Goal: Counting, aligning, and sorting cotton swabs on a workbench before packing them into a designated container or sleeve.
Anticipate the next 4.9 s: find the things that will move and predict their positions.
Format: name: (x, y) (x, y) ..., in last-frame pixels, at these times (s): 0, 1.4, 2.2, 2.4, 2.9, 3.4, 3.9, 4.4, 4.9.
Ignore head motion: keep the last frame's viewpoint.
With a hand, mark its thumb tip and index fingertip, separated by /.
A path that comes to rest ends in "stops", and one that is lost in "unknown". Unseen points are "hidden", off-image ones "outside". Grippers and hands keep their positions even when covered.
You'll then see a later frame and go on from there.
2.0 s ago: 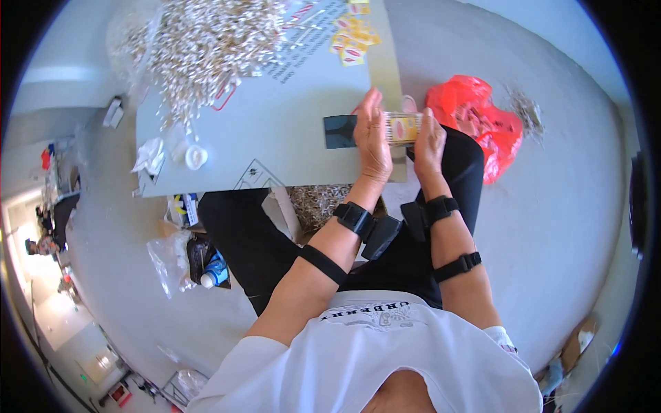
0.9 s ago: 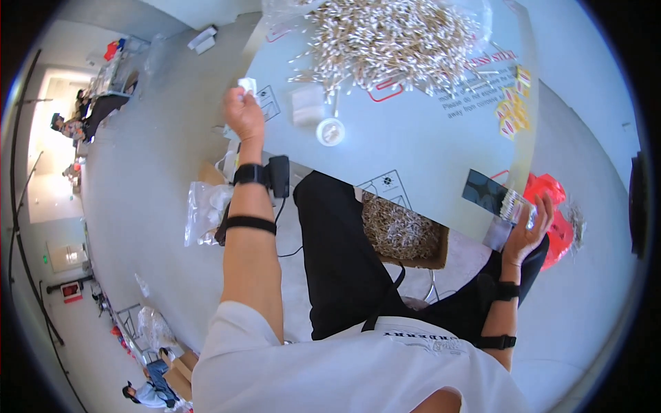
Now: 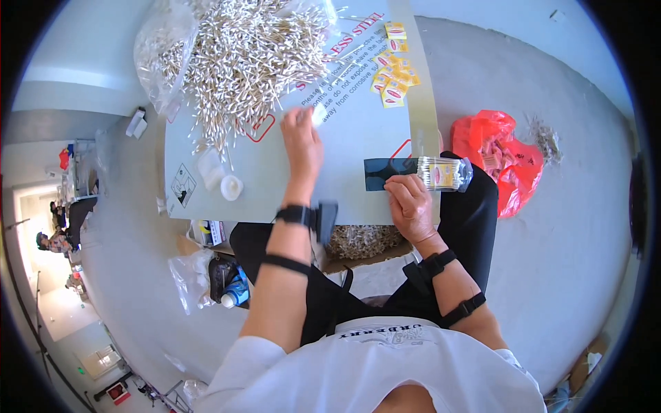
crumpled white tissue: (319, 113) (360, 90) (355, 210) (310, 114) (340, 94) (345, 226) (325, 226) (286, 163) (295, 160)
left hand: (309, 128)/(311, 109) (347, 95)/(353, 88) (344, 208)/(343, 209) (303, 124)/(305, 119) (332, 99)/(331, 97) (341, 226)/(337, 226) (315, 215)/(315, 218) (285, 163)/(286, 161) (300, 162)/(292, 152)
right hand: (395, 195)/(390, 187) (387, 91)/(381, 61) (388, 89)/(381, 61) (380, 88)/(375, 61) (382, 89)/(375, 61) (394, 91)/(386, 62) (398, 87)/(389, 61) (361, 191)/(335, 163) (350, 209)/(320, 205)

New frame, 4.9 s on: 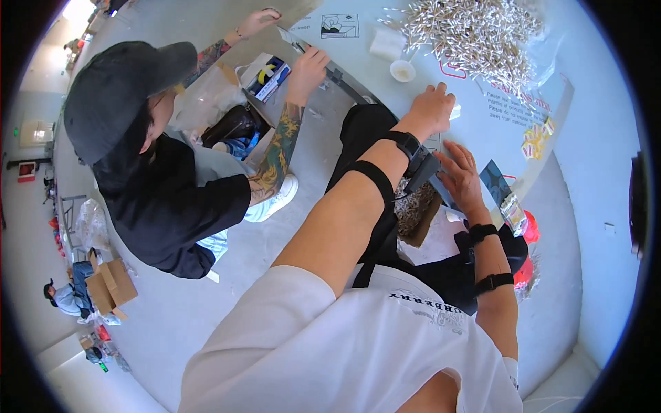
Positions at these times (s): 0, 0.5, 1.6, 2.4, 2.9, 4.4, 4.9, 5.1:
crumpled white tissue: (453, 112) (443, 103) (441, 114) stops
cardboard box of cotton swabs: (415, 213) (415, 213) (415, 213) hidden hidden (395, 182) (403, 179) (410, 184)
left hand: (446, 116)/(447, 104) (463, 122)/(453, 106) (443, 142)/(440, 139) (408, 136)/(406, 129) (409, 126)/(406, 121) (351, 124)/(349, 118) (377, 120)/(373, 116) (395, 121)/(388, 118)
right hand: (445, 176)/(438, 152) (447, 171)/(442, 141) (446, 171)/(449, 139) (444, 168)/(446, 133) (451, 167)/(451, 133) (413, 216)/(416, 216) (405, 209)/(409, 209) (414, 205)/(420, 208)

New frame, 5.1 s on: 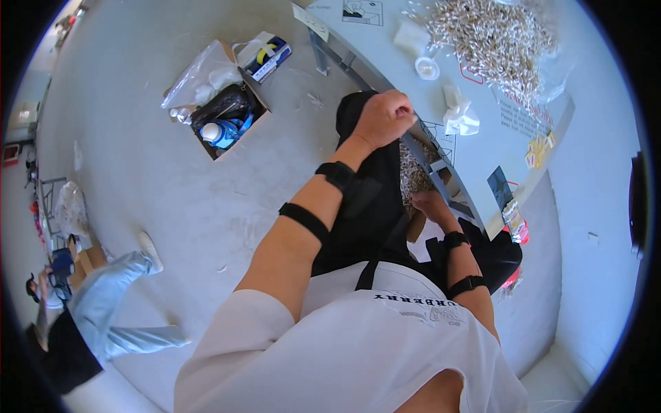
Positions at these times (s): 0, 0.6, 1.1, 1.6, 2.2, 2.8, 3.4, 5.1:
cardboard box of cotton swabs: (415, 181) (424, 211) stops
left hand: (413, 118)/(406, 114) (429, 125)/(425, 125) (428, 144)/(426, 143) (424, 164)/(419, 157) (423, 166)/(418, 157) (422, 163)/(416, 156) (420, 162)/(415, 156) (424, 176)/(424, 166)
right hand: (413, 201)/(418, 204) (439, 205)/(444, 208) (479, 190)/(469, 186) (481, 181)/(466, 179) (477, 174)/(464, 177) (473, 166)/(466, 162) (472, 167)/(463, 159) (474, 171)/(473, 160)

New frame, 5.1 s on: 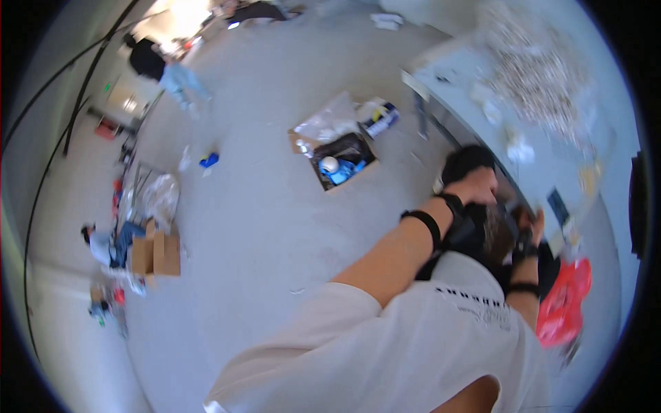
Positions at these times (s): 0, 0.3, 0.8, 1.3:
left hand: (492, 202)/(492, 195) (483, 203)/(482, 195) (491, 198)/(485, 192) (498, 183)/(497, 187)
right hand: (536, 214)/(535, 206) (532, 203)/(529, 202) (525, 209)/(515, 210) (555, 224)/(555, 230)

